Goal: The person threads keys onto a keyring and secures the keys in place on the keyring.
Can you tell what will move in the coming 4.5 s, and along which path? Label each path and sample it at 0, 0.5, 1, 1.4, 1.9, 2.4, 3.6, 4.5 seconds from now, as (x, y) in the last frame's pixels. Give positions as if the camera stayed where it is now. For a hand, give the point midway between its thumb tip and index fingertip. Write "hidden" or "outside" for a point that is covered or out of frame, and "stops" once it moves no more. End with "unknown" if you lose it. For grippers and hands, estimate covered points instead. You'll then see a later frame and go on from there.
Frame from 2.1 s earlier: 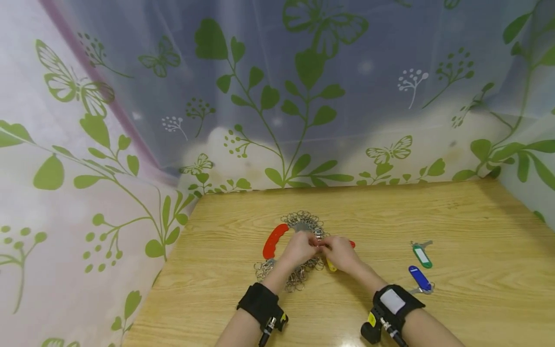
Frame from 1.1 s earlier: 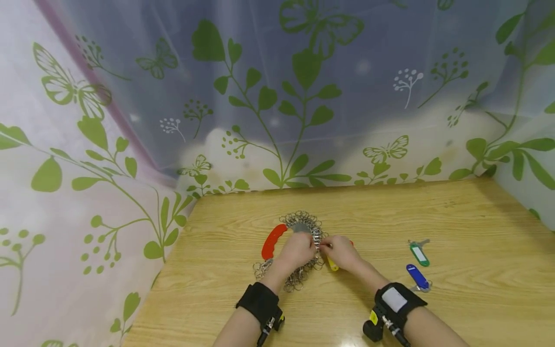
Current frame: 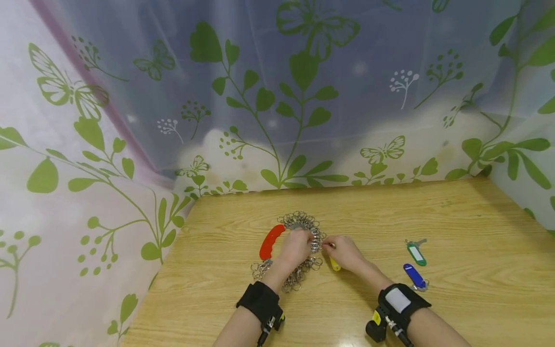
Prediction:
key with yellow tag: (335, 264) (335, 264) (334, 263) (335, 262) (335, 262) (326, 262) (328, 262) (326, 252)
left hand: (310, 237) (309, 240) (308, 245) (308, 245) (316, 247) (315, 249) (312, 247) (309, 241)

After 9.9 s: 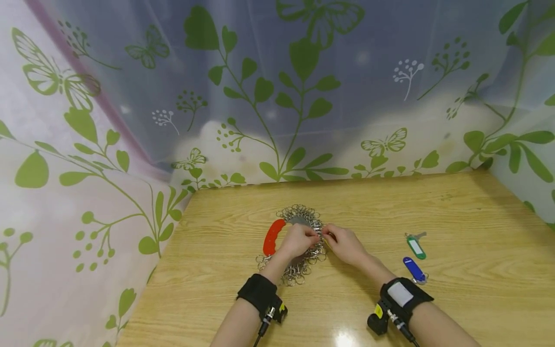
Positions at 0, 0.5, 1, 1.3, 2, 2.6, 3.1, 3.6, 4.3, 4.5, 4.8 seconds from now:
key with yellow tag: (326, 241) (325, 241) (328, 242) (327, 241) (326, 240) (327, 240) (327, 241) (327, 241) (337, 245) (337, 247) (341, 249)
left hand: (318, 237) (318, 235) (319, 237) (318, 237) (318, 236) (319, 235) (320, 236) (319, 234) (320, 246) (321, 251) (321, 255)
right hand: (320, 233) (319, 234) (321, 231) (320, 231) (320, 232) (320, 232) (320, 234) (320, 233) (334, 235) (336, 236) (346, 237)

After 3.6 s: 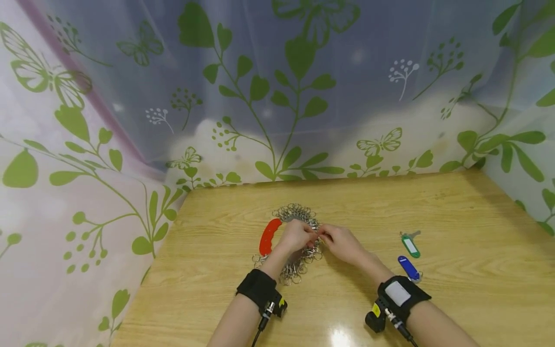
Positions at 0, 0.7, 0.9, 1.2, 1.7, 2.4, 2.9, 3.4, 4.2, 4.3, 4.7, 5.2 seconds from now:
key with yellow tag: (323, 240) (333, 244) (334, 246) (337, 248) stops
key with green tag: (410, 244) (410, 244) (410, 244) (410, 244) (403, 239) (394, 231) (368, 228) (347, 249) (344, 249) (344, 248) (344, 250) hidden
left hand: (315, 234) (315, 245) (317, 250) (317, 254) (314, 252) (310, 248) (309, 240) (308, 243) (307, 246) (307, 246) (307, 245) (311, 243)
right hand: (316, 233) (329, 234) (331, 235) (342, 236) unknown

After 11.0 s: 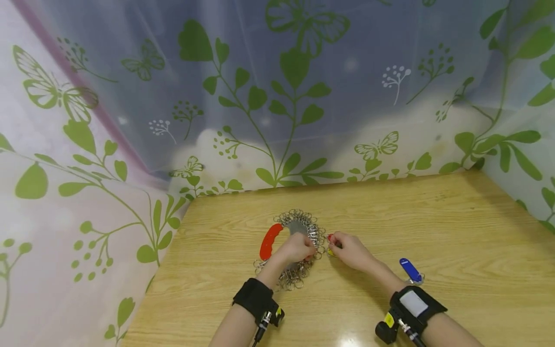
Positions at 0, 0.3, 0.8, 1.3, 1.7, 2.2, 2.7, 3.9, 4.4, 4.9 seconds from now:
right hand: (327, 244) (320, 247) (323, 245) (312, 239) stops

